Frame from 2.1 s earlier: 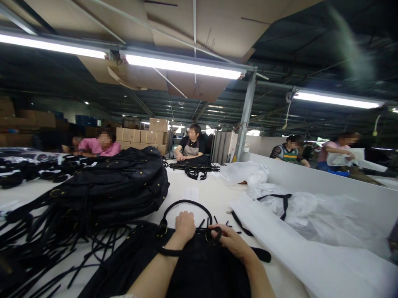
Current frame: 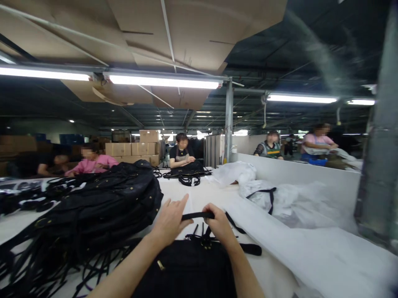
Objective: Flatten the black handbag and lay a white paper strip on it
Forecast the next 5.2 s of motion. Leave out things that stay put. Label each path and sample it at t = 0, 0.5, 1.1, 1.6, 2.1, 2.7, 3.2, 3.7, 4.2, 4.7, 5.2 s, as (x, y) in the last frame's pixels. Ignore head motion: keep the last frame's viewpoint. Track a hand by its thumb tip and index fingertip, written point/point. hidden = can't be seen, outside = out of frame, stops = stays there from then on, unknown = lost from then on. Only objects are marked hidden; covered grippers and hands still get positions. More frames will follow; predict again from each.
black handbag: (185, 273) (187, 279) (175, 280) (185, 286) (188, 279) (189, 278) (189, 275) (190, 277) (179, 282) (163, 277) (164, 277)
small white tie strip: hidden hidden hidden hidden hidden hidden hidden (387, 280) (332, 244) (184, 241) (185, 248)
left hand: (191, 225)/(188, 199) (181, 224)/(182, 221) (174, 224)/(174, 225) (173, 222)/(172, 227) (173, 221)/(174, 225) (174, 222)/(174, 227) (174, 223)/(174, 227) (176, 223)/(175, 228) (173, 222)/(174, 228) (168, 220)/(175, 217) (173, 229)/(184, 221)
right hand: (207, 220)/(204, 217) (199, 224)/(192, 219) (187, 216)/(183, 217) (202, 221)/(195, 216) outside outside outside (377, 286)/outside (301, 252)/(310, 254) (183, 237)/(176, 241) (180, 240)/(179, 246)

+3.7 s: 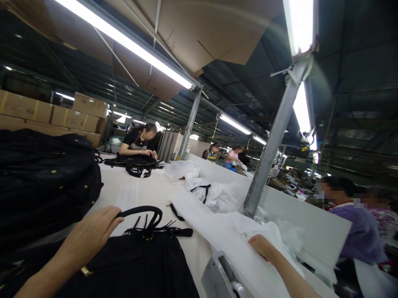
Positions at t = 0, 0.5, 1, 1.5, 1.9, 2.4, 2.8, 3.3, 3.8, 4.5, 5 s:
black handbag: (131, 272) (116, 281) (94, 282) (95, 282) (98, 282) (96, 284) (98, 283) (97, 285) (96, 284) (102, 288) (103, 280)
small white tie strip: (250, 238) (238, 221) (126, 235) (126, 242) (146, 211) (137, 219) (141, 218) (139, 219) (134, 221) (139, 180) (124, 201)
left hand: (123, 217)/(119, 222) (120, 215)/(118, 223) (114, 213)/(122, 210) (120, 223)/(133, 213) (124, 223)/(137, 212) (121, 216)/(127, 213) (117, 217)/(120, 220) (116, 221)/(120, 223) (113, 223)/(119, 225) (99, 217)/(115, 205) (87, 254)/(94, 250)
right hand: (247, 242)/(252, 247) (226, 228)/(229, 229) (129, 231)/(120, 237) (126, 235)/(124, 242) (137, 212)/(137, 215) (122, 231)/(125, 232) (125, 221)/(129, 230) (125, 205)/(127, 215) (125, 212)/(125, 218) (139, 172)/(140, 168) (125, 227)/(119, 230)

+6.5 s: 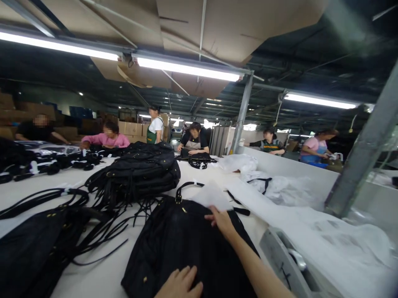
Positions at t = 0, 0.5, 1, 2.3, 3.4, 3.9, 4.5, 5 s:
black handbag: (187, 244) (186, 248) (187, 252) (197, 248) (200, 236) (198, 232) (199, 235) (201, 234)
wide white paper strip: (210, 197) (196, 184) stops
right hand: (209, 205)/(207, 210) (197, 191)/(198, 191) (210, 222)/(208, 217) outside/(231, 279) (232, 260)/(242, 255) (214, 253)/(213, 237) (212, 245)/(204, 243) (209, 241)/(207, 245)

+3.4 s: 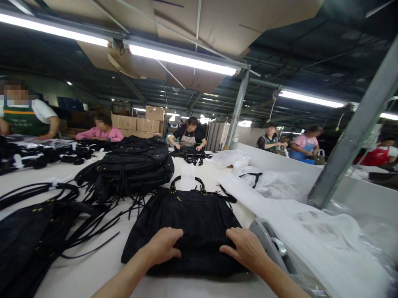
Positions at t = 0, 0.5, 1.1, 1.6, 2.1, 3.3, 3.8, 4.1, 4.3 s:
left hand: (178, 257)/(177, 248) (179, 252)/(180, 246) (156, 236)/(159, 243) (154, 233)/(157, 234) (184, 236)/(188, 225) (146, 258)/(142, 270) unknown
right hand: (219, 248)/(228, 243) (203, 242)/(202, 228) (201, 235)/(194, 234) (199, 232)/(196, 235) (199, 232)/(196, 236) (199, 233)/(195, 236) (156, 190)/(152, 184) unknown

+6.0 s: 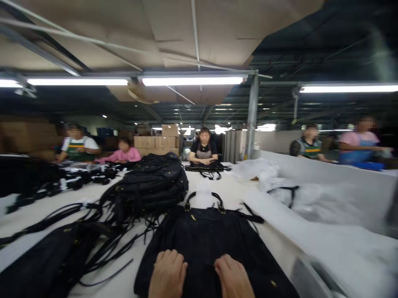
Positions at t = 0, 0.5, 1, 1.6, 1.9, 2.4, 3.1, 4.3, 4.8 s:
black handbag: (205, 250) (207, 254) (209, 258) (207, 259) (208, 251) (208, 251) (201, 247) (203, 240) (208, 247)

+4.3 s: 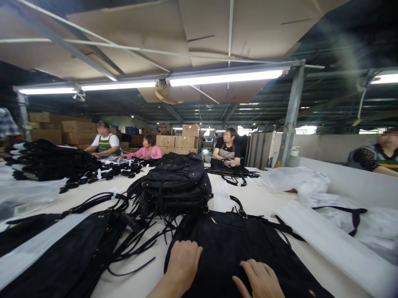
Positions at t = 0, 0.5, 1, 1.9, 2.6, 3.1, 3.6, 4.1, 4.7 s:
black handbag: (230, 252) (236, 261) (229, 259) (234, 265) (224, 257) (224, 262) (224, 262) (226, 264) (227, 259)
left hand: (196, 247)/(195, 255) (204, 244)/(203, 251) (216, 254)/(214, 262) outside outside/(278, 287) outside/(281, 291) outside/(278, 289) outside/(282, 296) outside
right hand: (236, 274)/(240, 266) (236, 273)/(239, 267) outside/(269, 283) outside outside (298, 277)/(315, 282) unknown

